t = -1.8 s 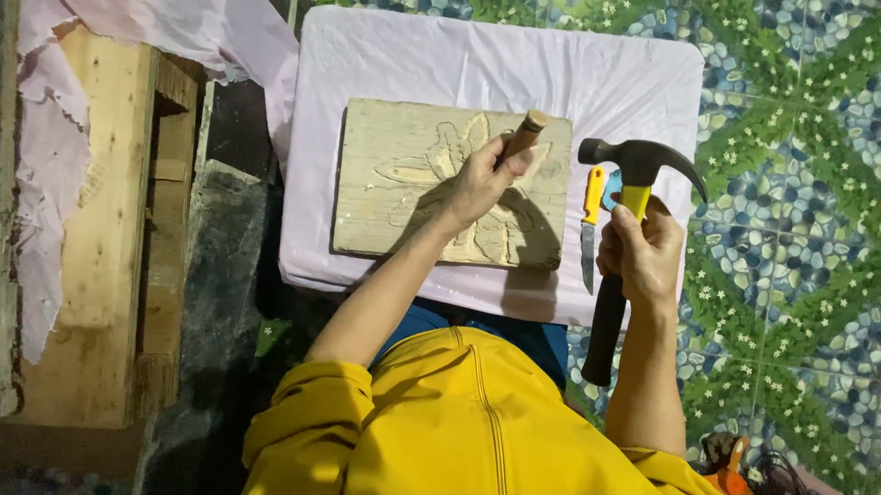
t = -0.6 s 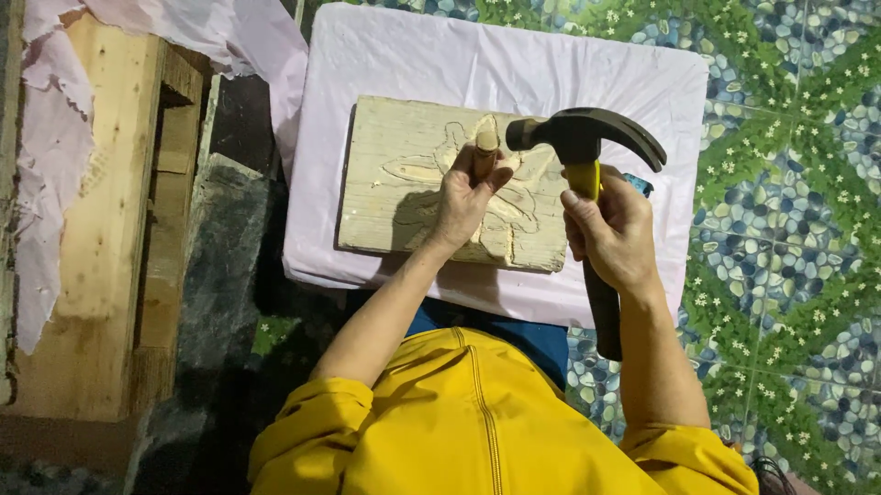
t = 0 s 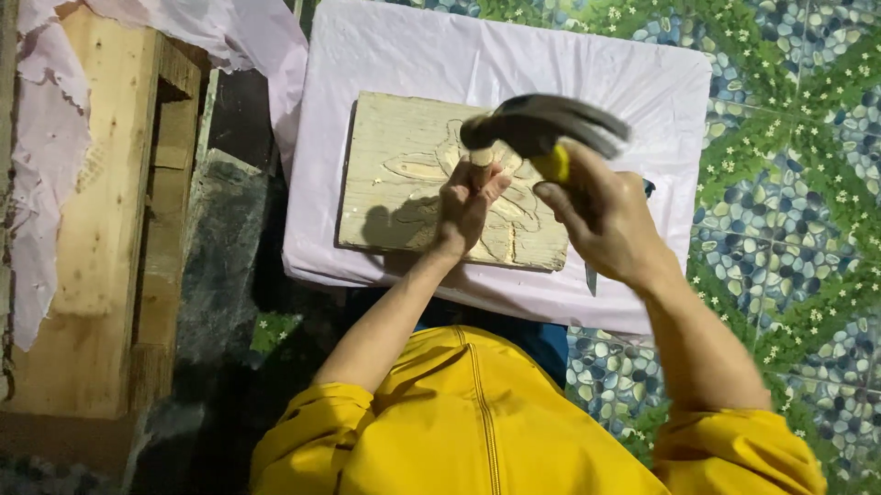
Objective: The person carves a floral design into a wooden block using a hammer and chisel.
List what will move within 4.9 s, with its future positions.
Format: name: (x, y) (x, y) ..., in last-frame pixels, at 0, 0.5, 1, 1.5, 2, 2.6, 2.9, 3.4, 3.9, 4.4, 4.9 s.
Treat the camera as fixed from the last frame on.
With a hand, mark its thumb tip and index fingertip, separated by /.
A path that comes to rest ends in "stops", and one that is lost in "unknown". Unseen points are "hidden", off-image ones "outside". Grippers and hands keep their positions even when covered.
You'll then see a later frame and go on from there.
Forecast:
claw hammer with yellow and black handle: (553, 162) (527, 147) (494, 160) (501, 167) (515, 166) (522, 165) (521, 166) (513, 162) (468, 173) (488, 168) (534, 181)
wooden-handled chisel: (479, 179) (458, 179) (430, 182) (448, 187) (453, 193) (452, 190) (458, 190) (456, 188) (430, 188) (448, 193) (475, 205)
left hand: (510, 176)/(498, 168) (479, 178)/(470, 178) (439, 171)/(433, 173) (468, 172)/(465, 173) (479, 185)/(473, 195) (477, 184)/(474, 188) (486, 182)/(481, 188) (479, 179)/(473, 185) (426, 190)/(425, 180) (464, 176)/(458, 178) (507, 197)/(494, 204)
right hand: (541, 191)/(547, 161) (517, 180)/(524, 170) (490, 191)/(492, 170) (499, 194)/(499, 158) (508, 191)/(512, 156) (516, 188)/(520, 159) (514, 192)/(520, 162) (505, 191)/(507, 158) (473, 206)/(471, 183) (486, 195)/(487, 159) (518, 208)/(530, 205)

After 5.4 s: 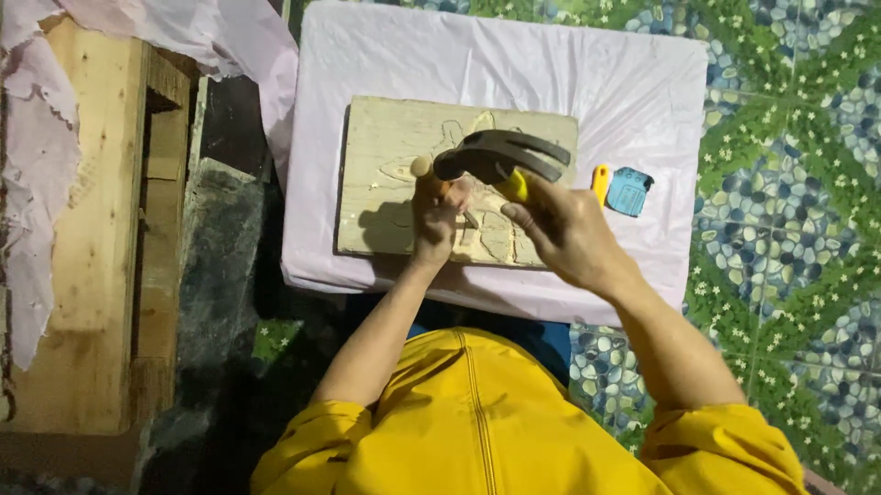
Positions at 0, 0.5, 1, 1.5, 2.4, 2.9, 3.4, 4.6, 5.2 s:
claw hammer with yellow and black handle: (512, 184) (500, 176) (552, 192) (592, 205) (587, 205) (587, 207) (606, 212) (641, 225) (670, 239)
wooden-handled chisel: (445, 191) (421, 193) (447, 191) (458, 188) (469, 177) (461, 181) (483, 168) (509, 191) (545, 204)
left hand: (465, 178)/(452, 183) (422, 178)/(415, 187) (470, 182)/(466, 191) (475, 189)/(480, 181) (489, 179)/(483, 166) (479, 180)/(475, 176) (495, 180)/(481, 153) (539, 200)/(542, 182) (566, 215)/(573, 195)
right hand: (506, 211)/(511, 183) (493, 201)/(498, 179) (536, 209)/(544, 200) (577, 218)/(576, 198) (573, 217)/(574, 199) (574, 219)/(574, 198) (592, 222)/(593, 194) (616, 230)/(615, 223) (656, 241)/(652, 229)

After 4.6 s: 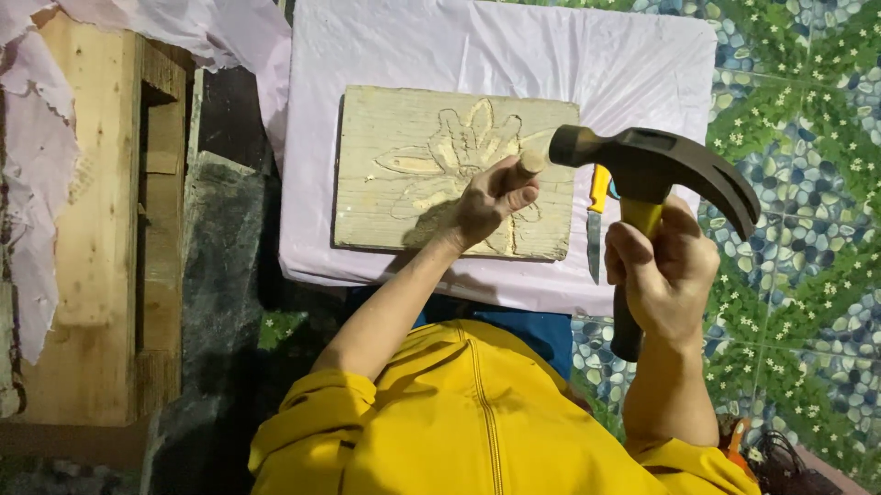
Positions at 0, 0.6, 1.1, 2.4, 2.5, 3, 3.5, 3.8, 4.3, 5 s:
claw hammer with yellow and black handle: (640, 217) (672, 231) (692, 254) (675, 255) (669, 256) (667, 256) (681, 259) (682, 260) (595, 238) (595, 244)
wooden-handled chisel: (508, 183) (545, 195) (555, 206) (554, 216) (551, 211) (549, 211) (548, 211) (545, 209) (429, 176) (478, 196)
left hand: (538, 192)/(542, 174) (566, 206)/(573, 186) (584, 221)/(592, 191) (585, 230)/(595, 201) (583, 226)/(594, 196) (580, 224)/(590, 196) (575, 225)/(584, 194) (568, 219)/(577, 192) (434, 157)/(433, 159) (506, 199)/(504, 191)
right hand: (615, 222)/(614, 216) (657, 234)/(653, 221) (673, 257)/(667, 250) (658, 260)/(656, 249) (654, 261)/(651, 250) (651, 260)/(648, 250) (660, 262)/(655, 261) (658, 263)/(652, 252) (581, 247)/(578, 228) (582, 250)/(576, 233)

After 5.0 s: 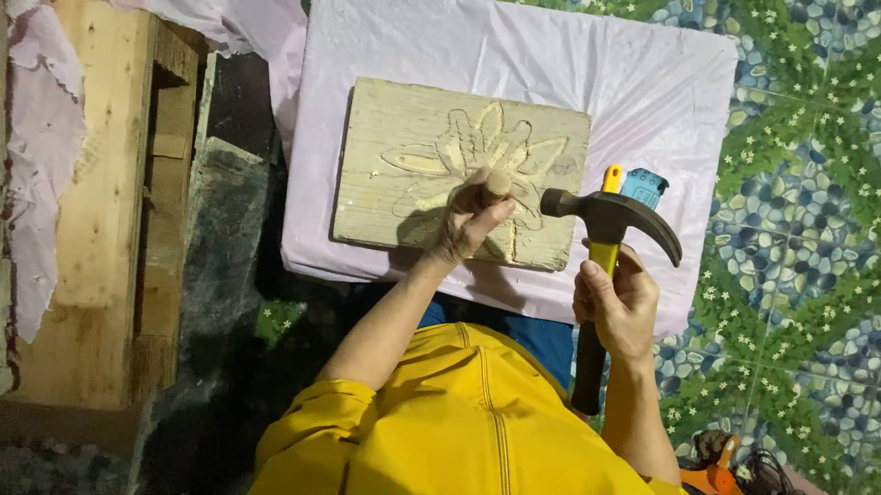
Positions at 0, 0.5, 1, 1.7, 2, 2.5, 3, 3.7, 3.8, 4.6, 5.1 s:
claw hammer with yellow and black handle: (603, 257) (603, 256) (605, 254) (606, 254) (616, 257) (603, 259) (595, 262) (602, 264) (602, 263) (670, 273) (682, 291)
wooden-handled chisel: (487, 201) (426, 193) (436, 183) (438, 190) (438, 185) (439, 166) (456, 177) (461, 188) (460, 187) (545, 217) (565, 227)
left hand: (516, 206)/(515, 197) (425, 172)/(421, 193) (450, 174)/(443, 185) (434, 172)/(431, 191) (433, 162)/(433, 182) (435, 140)/(436, 157) (464, 159)/(462, 184) (474, 171)/(471, 189) (474, 173)/(471, 190) (575, 218)/(570, 216) (592, 237)/(593, 219)
right hand: (590, 262)/(585, 244) (587, 259)/(584, 242) (589, 260)/(586, 245) (591, 258)/(587, 244) (599, 260)/(597, 254) (589, 262)/(584, 254) (581, 264)/(576, 254) (588, 265)/(582, 256) (590, 265)/(584, 257) (643, 274)/(640, 274) (671, 293)/(662, 297)

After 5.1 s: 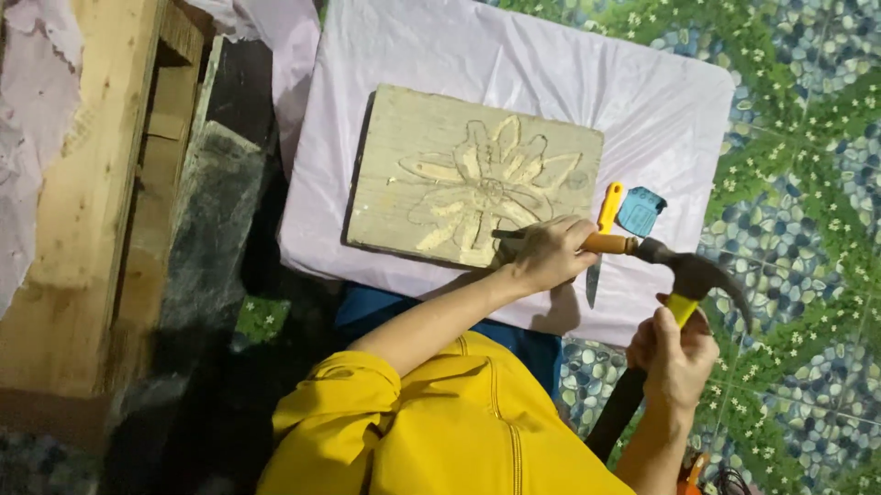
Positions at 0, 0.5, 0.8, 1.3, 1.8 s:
right hand: (668, 312)/(658, 315) (676, 313)/(668, 303) (671, 307)/(664, 305) (662, 303)/(658, 298) (659, 301)/(656, 292)

